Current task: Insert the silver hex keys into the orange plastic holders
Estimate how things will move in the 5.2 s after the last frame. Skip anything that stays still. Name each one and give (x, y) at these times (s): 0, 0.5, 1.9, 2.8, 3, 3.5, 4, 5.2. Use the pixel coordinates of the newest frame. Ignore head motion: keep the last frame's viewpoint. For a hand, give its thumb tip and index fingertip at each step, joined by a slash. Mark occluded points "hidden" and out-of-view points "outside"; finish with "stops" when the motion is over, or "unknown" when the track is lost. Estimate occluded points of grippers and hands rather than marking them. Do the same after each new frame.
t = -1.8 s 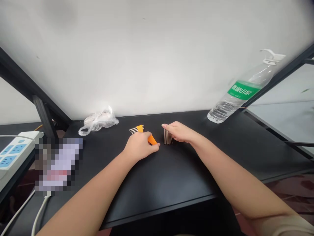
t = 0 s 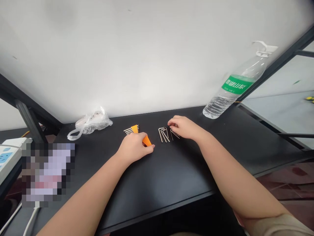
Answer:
large silver hex key: (166, 133) (166, 133) (162, 133) (161, 129) (162, 126) (158, 127) (156, 131) (155, 136)
left hand: (152, 146)/(144, 146) (152, 146)/(144, 146) (152, 145)/(148, 141) (154, 143)/(148, 134) (154, 143)/(148, 134) (158, 146)/(152, 137) (158, 147)/(153, 138) (159, 151)/(157, 145)
right hand: (172, 127)/(169, 128) (173, 130)/(171, 129) (165, 130)/(165, 131) (167, 126)/(167, 125) (166, 122)/(166, 121) (164, 124)/(165, 123) (162, 130)/(161, 128) (158, 136)/(152, 135)

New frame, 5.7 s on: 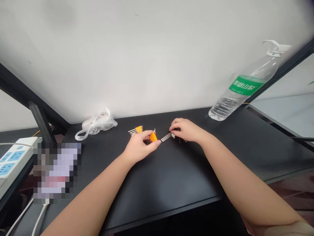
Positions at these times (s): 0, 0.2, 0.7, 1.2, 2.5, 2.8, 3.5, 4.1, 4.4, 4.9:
large silver hex key: (166, 136) (166, 136) (163, 127) (163, 129) (159, 135) hidden hidden hidden hidden hidden
medium silver hex key: (167, 138) (167, 138) (167, 138) (167, 138) (167, 138) (166, 140) (166, 147) (166, 147) (166, 146) (162, 136)
left hand: (160, 143)/(157, 142) (160, 142)/(157, 138) (157, 136)/(157, 133) (161, 144)/(158, 133) (160, 147)/(160, 143) (159, 148)/(156, 135) stops
right hand: (174, 132)/(171, 133) (174, 135)/(172, 135) (171, 128)/(170, 127) (172, 129)/(169, 130) (163, 137)/(160, 138) (173, 137)/(171, 139) (175, 145)/(174, 145) (173, 148)/(173, 149) (173, 148)/(174, 150) (171, 134)/(167, 138)

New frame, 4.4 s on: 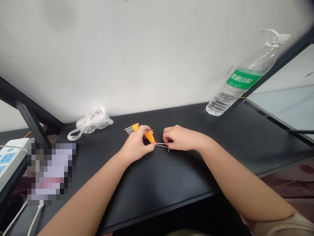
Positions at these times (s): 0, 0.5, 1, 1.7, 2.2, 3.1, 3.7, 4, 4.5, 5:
medium silver hex key: (162, 144) (158, 133) (158, 135) (155, 135) hidden hidden hidden hidden hidden hidden
medium silver hex key: (163, 147) (163, 147) (163, 147) (163, 147) (161, 137) (158, 135) (156, 135) hidden hidden hidden
thin silver hex key: (181, 135) (181, 135) (181, 135) (181, 135) (181, 135) (181, 135) (181, 135) (181, 135) (181, 134) (171, 134)
right hand: (170, 145)/(171, 147) (167, 131)/(163, 135) (166, 133)/(161, 137) (176, 137)/(175, 138) (171, 140)/(170, 141) (167, 133)/(164, 138) (162, 135)/(163, 135) (178, 127)/(175, 128) (181, 130)/(178, 131) (176, 131)/(175, 130)

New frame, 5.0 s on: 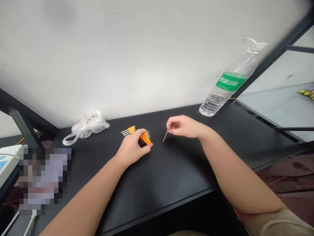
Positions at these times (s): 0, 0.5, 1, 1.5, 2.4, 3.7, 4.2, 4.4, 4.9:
thin silver hex key: (165, 136) (153, 134) (152, 134) (151, 135) hidden hidden hidden hidden hidden
small thin silver hex key: (168, 136) hidden hidden hidden (171, 132) (150, 136) stops
tiny silver hex key: hidden hidden hidden hidden (168, 136) hidden hidden (165, 137) (152, 139)
right hand: (171, 133)/(170, 131) (159, 132)/(157, 132) (157, 131)/(156, 132) (157, 133)/(154, 135) (175, 131)/(172, 129) (154, 135)/(151, 136) (155, 135)/(148, 132) (168, 136)/(164, 134) (162, 141)/(160, 143)

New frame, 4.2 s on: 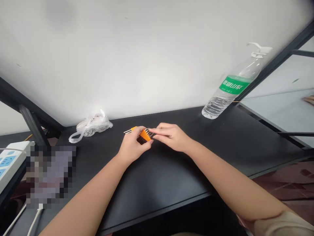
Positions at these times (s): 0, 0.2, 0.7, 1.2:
tiny silver hex key: hidden (168, 137) (155, 139) (155, 138)
right hand: (158, 135)/(151, 132) (171, 137)/(167, 134) (164, 141)/(163, 143) (162, 137)/(161, 142)

